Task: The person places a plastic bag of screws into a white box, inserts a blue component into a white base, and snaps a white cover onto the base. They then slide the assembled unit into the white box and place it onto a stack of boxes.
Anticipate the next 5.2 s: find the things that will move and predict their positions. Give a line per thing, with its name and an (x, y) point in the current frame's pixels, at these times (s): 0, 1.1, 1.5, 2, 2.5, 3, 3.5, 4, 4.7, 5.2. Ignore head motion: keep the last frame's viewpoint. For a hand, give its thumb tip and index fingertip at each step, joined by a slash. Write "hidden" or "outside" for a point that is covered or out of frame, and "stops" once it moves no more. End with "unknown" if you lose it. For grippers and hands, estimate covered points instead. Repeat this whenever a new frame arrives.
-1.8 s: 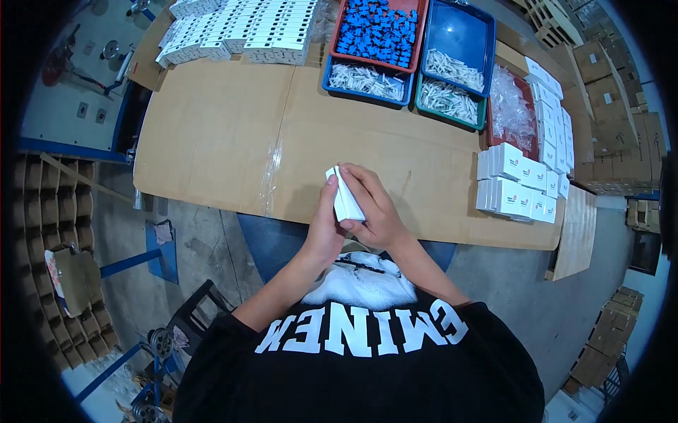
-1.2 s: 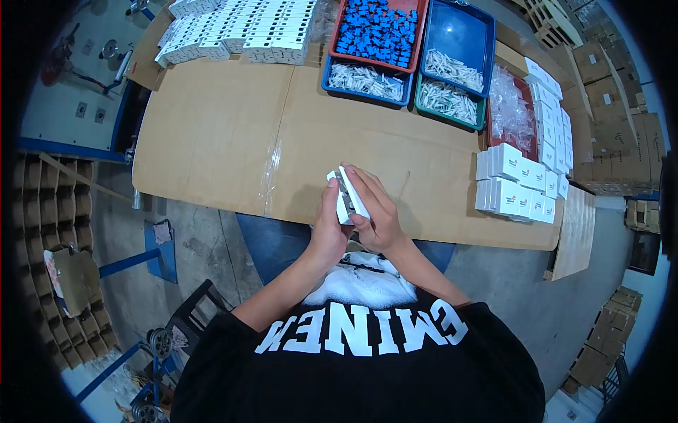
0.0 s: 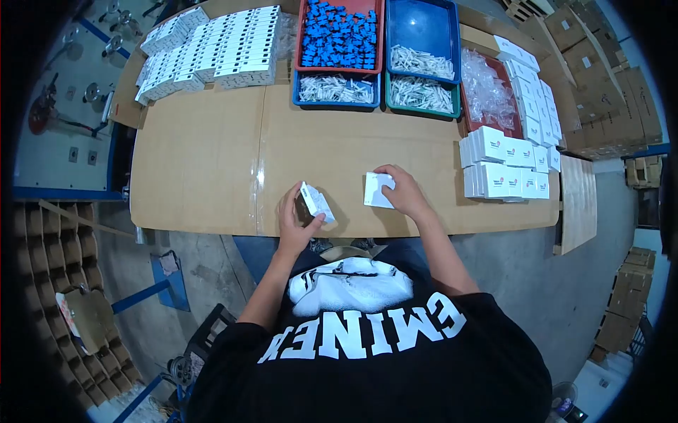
white square base: (315, 204) (335, 175) stops
flat white square cover: (380, 190) (388, 174) stops
small clear plastic bag: hidden hidden hidden hidden hidden hidden (521, 78) (432, 143) (355, 189) (346, 187)
left hand: (319, 214)/(299, 184) (331, 195)/(317, 167) (333, 196)/(316, 168) (334, 195)/(319, 167) (339, 197)/(315, 166) (339, 196)/(315, 166) (338, 195)/(314, 165) (370, 152)/(373, 146) (338, 176)/(347, 183) (355, 202)/(349, 198)
right hand: (384, 188)/(380, 172) (387, 192)/(394, 175) (402, 189)/(411, 174) (502, 97)/(500, 97) (500, 80)/(499, 76) (497, 82)/(496, 75) (521, 76)/(524, 74) (447, 143)/(443, 130) (376, 188)/(371, 189) (360, 200)/(364, 199)

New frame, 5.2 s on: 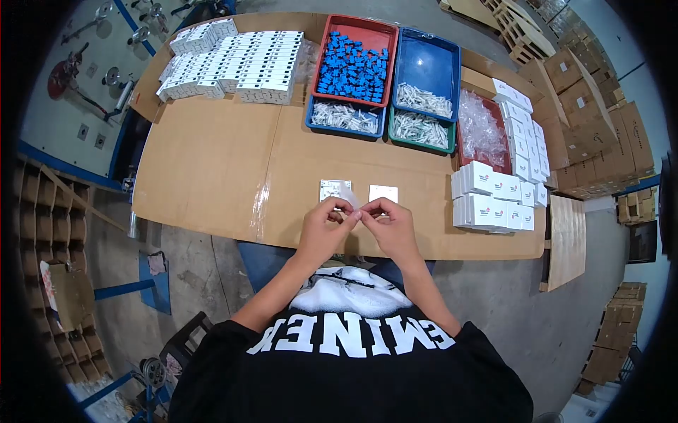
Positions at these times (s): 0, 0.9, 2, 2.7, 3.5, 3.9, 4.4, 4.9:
small clear plastic bag: (349, 200) (347, 208) (348, 209) (333, 214) (321, 219) (326, 206) (332, 208) (328, 215)
white-sleeved screw: hidden hidden hidden hidden hidden (428, 122) (341, 183) (331, 200)
left hand: (356, 213)/(350, 210) (345, 202)/(351, 203) (332, 194)/(332, 182) (340, 213)/(341, 207) (311, 199)/(336, 210) (313, 186)/(343, 196) (321, 187)/(349, 196) (319, 193)/(343, 201)
right hand: (360, 213)/(363, 213) (356, 208)/(360, 197) (358, 211)/(352, 215) (400, 164)/(398, 162) (417, 127)/(421, 125) (426, 119)/(426, 119) (352, 179)/(349, 177) (336, 198)/(330, 202)

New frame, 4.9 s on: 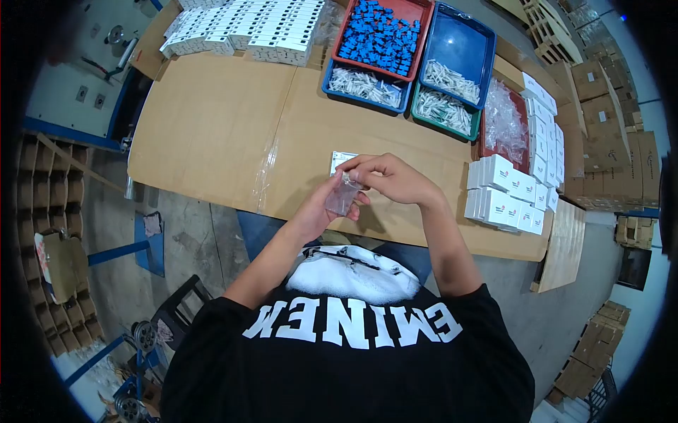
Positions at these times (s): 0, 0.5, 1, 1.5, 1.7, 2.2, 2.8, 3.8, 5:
small clear plastic bag: (342, 196) (346, 199) (336, 195) (319, 192) (312, 183) (336, 178) (339, 190) (342, 196) (337, 192)
white-sleeved screw: hidden hidden hidden hidden (385, 88) (356, 149) (346, 177) hidden hidden
left hand: (335, 170)/(361, 181) (340, 177)/(363, 191) (327, 171)/(357, 185) (308, 171)/(339, 180) (301, 162)/(334, 170) (326, 154)/(358, 164) (336, 166)/(357, 176) (337, 169)/(358, 177) (332, 171)/(353, 181)
right hand: (354, 179)/(346, 182) (347, 179)/(348, 204) (374, 125)/(372, 130) (381, 94)/(379, 90) (387, 87)/(387, 83) (369, 149)/(367, 144) (358, 176)/(351, 173) (338, 174)/(342, 192) (461, 86)/(460, 84)

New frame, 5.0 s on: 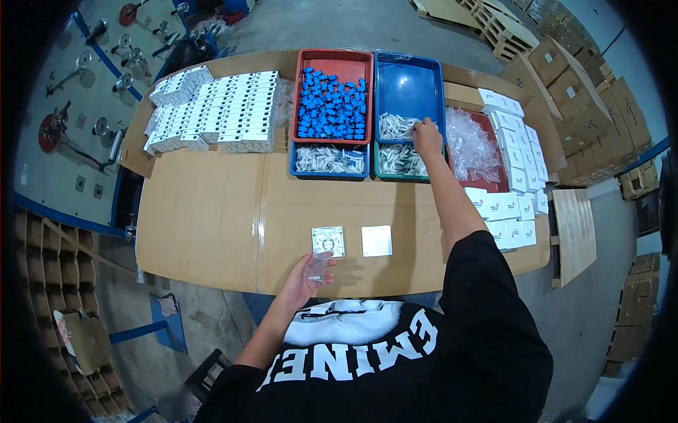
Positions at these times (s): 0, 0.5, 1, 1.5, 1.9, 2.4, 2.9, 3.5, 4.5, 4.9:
small clear plastic bag: (317, 268) (319, 259) (318, 258) (313, 255) (316, 248) (320, 257) (320, 255) (320, 252) (311, 255) (312, 254)
white-sleeved screw: hidden (413, 130) (412, 131) (417, 123) (346, 196) (319, 246) hidden hidden hidden hidden
left hand: (308, 251)/(330, 255) (311, 243)/(334, 247) (310, 242)/(332, 247) (302, 238)/(327, 243) (301, 229)/(330, 232) (312, 239)/(330, 242) (309, 238)/(331, 239) (309, 238)/(330, 237) (301, 240)/(325, 243) (300, 238)/(327, 241)
right hand: (416, 131)/(416, 129) (413, 132)/(417, 129) (410, 135)/(414, 131) (417, 114)/(417, 114) (350, 197)/(346, 190) (328, 246)/(323, 246) (311, 234)/(316, 247) (323, 228)/(328, 243) (421, 162)/(423, 160) (426, 159)/(427, 155)

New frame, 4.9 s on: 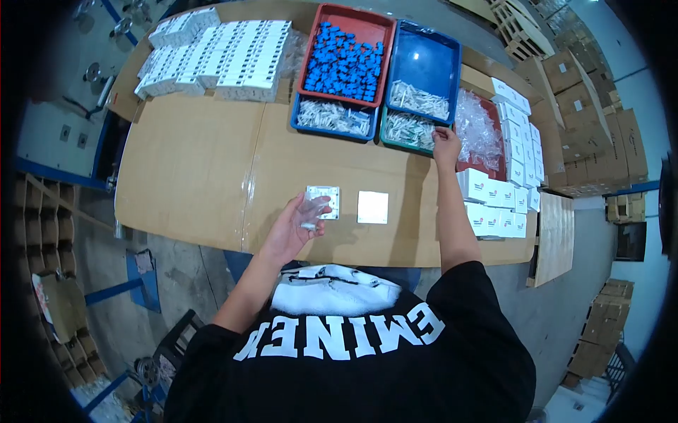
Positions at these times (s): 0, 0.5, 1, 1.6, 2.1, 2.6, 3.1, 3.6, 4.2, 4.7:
small clear plastic bag: (310, 213) (319, 213) (314, 222) (314, 221) (314, 223) (307, 226) (295, 214) (301, 208) (307, 224) (307, 225)
white-sleeved screw: (434, 133) (322, 197) (316, 212) hidden hidden hidden hidden hidden hidden hidden
white-sleeved screw: hidden hidden hidden hidden hidden hidden (358, 123) (323, 175) (308, 214) hidden
left hand: (300, 194)/(327, 201) (307, 195)/(332, 200) (306, 200)/(324, 208) (308, 202)/(325, 206) (310, 207)/(325, 208) (299, 213)/(322, 214) (285, 201)/(311, 203) (285, 191)/(317, 194) (296, 204)/(321, 206) (301, 207)/(319, 209)
right hand: (434, 133)/(435, 129) (334, 195)/(333, 189) (324, 211)/(317, 207) (317, 214)/(322, 217) (311, 218)/(319, 228) (357, 127)/(358, 124) (360, 125)/(360, 124) (340, 172)/(335, 171) (314, 209)/(312, 206) (322, 216)/(320, 211)

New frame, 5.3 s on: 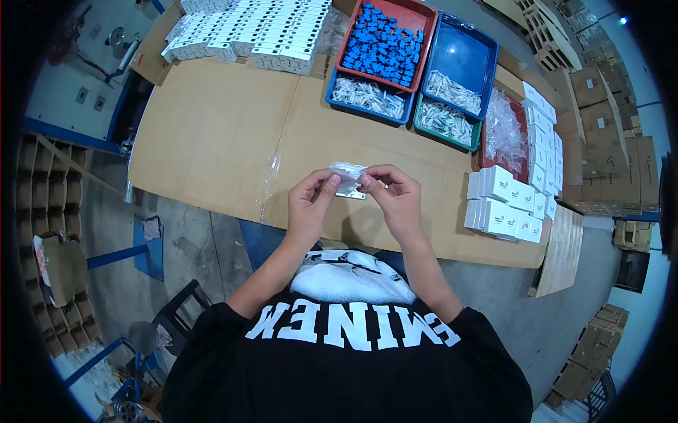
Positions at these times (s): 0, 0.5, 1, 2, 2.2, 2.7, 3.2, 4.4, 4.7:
small clear plastic bag: (347, 177) (350, 181) (353, 183) (347, 186) (346, 189) (351, 198) (356, 198) (354, 187) (351, 183)
left hand: (334, 178)/(340, 174) (338, 179)/(343, 172) (344, 179)/(348, 172) (345, 182)/(345, 174) (346, 186)/(346, 177) (332, 184)/(345, 183) (343, 192)/(349, 192) (346, 189)/(349, 181) (342, 185)/(343, 181)
right hand: (362, 182)/(361, 173) (363, 180)/(363, 174) (362, 178)/(362, 175) (358, 181)/(358, 178) (355, 185)/(355, 181) (371, 188)/(366, 185) (373, 191)/(370, 190) (365, 191)/(361, 181) (361, 187)/(362, 182)

